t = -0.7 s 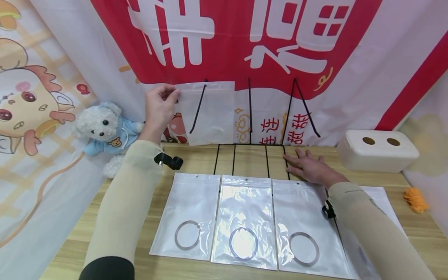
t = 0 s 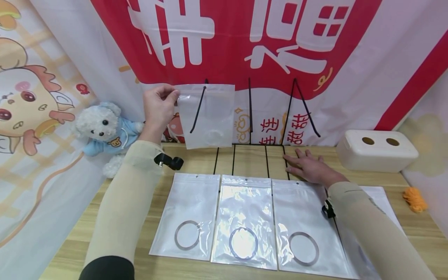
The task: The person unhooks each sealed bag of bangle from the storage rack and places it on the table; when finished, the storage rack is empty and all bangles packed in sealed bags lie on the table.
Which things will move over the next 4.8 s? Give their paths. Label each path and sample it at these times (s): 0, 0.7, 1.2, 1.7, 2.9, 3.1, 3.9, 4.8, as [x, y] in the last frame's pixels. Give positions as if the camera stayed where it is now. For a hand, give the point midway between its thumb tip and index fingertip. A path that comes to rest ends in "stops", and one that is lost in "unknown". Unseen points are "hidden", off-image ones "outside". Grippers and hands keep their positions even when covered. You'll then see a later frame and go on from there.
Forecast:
sealed plastic bag with clear bangle: [207, 117] [206, 122] [204, 129] [202, 135] [198, 150] [197, 152] [194, 163] [164, 173]
left hand: [176, 88] [173, 92] [171, 97] [169, 104] [163, 120] [162, 123] [155, 131] [120, 145]

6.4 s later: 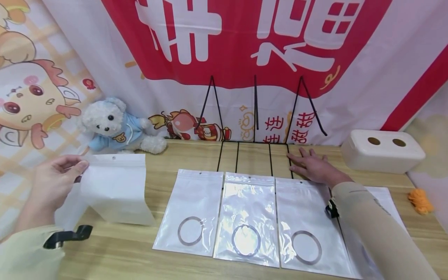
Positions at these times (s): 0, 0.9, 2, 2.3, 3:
sealed plastic bag with clear bangle: [118, 189] [138, 203] [144, 204] stops
left hand: [86, 161] [119, 166] [129, 169] stops

